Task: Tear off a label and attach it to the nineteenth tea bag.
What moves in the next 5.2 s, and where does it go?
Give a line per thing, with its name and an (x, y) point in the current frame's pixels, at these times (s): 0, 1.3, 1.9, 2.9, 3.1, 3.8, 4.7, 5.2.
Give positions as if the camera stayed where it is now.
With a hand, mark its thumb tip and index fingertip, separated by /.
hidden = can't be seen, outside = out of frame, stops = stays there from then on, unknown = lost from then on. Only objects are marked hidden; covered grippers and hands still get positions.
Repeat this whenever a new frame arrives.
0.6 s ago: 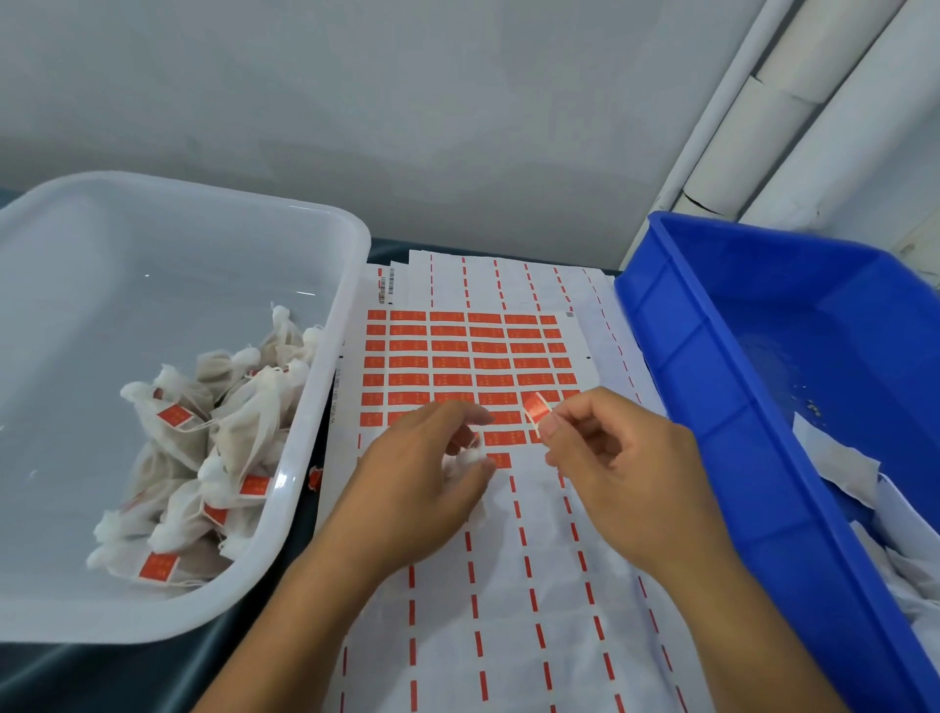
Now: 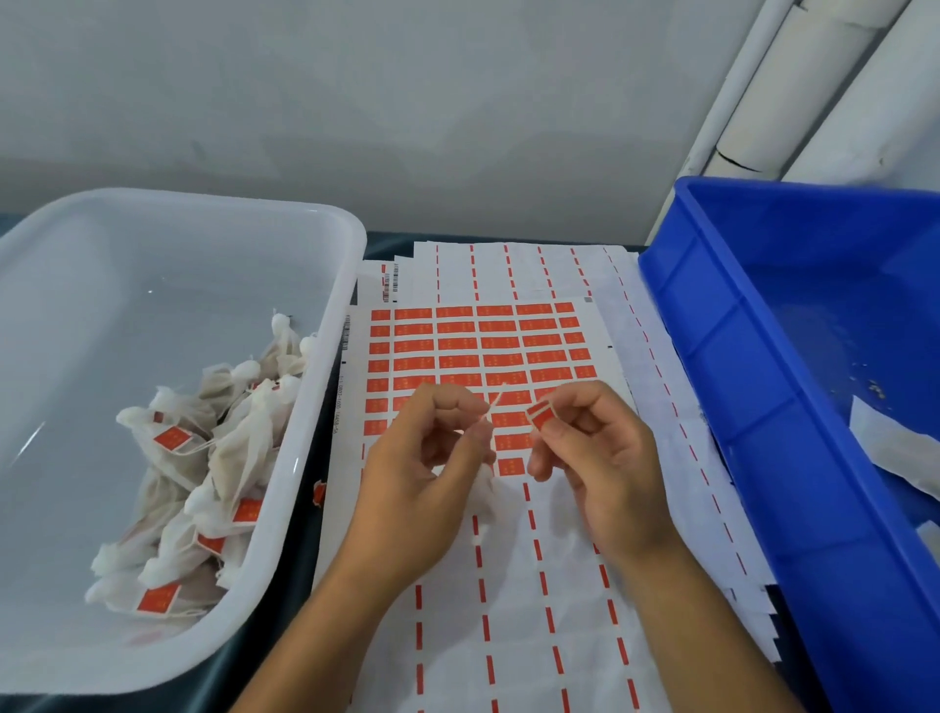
small red label: (540, 415) (506, 432) (518, 417) (518, 431) (521, 442) (535, 458) (546, 494) (538, 482)
white tea bag with string: (479, 492) (459, 483) (466, 472) (467, 478) (482, 480) (497, 566) (466, 556) (491, 572)
left hand: (486, 430)/(482, 415) (510, 449)/(504, 409) (527, 448)/(510, 429) (517, 449)/(514, 442) (535, 464)/(520, 437) (509, 473)/(516, 472) (529, 559)/(506, 503) (509, 566)/(488, 499)
right hand: (545, 418)/(539, 402) (520, 437)/(521, 413) (534, 429)/(561, 408) (532, 424)/(519, 416) (537, 425)/(527, 418) (540, 425)/(527, 402) (544, 453)/(534, 452) (536, 455)/(516, 416)

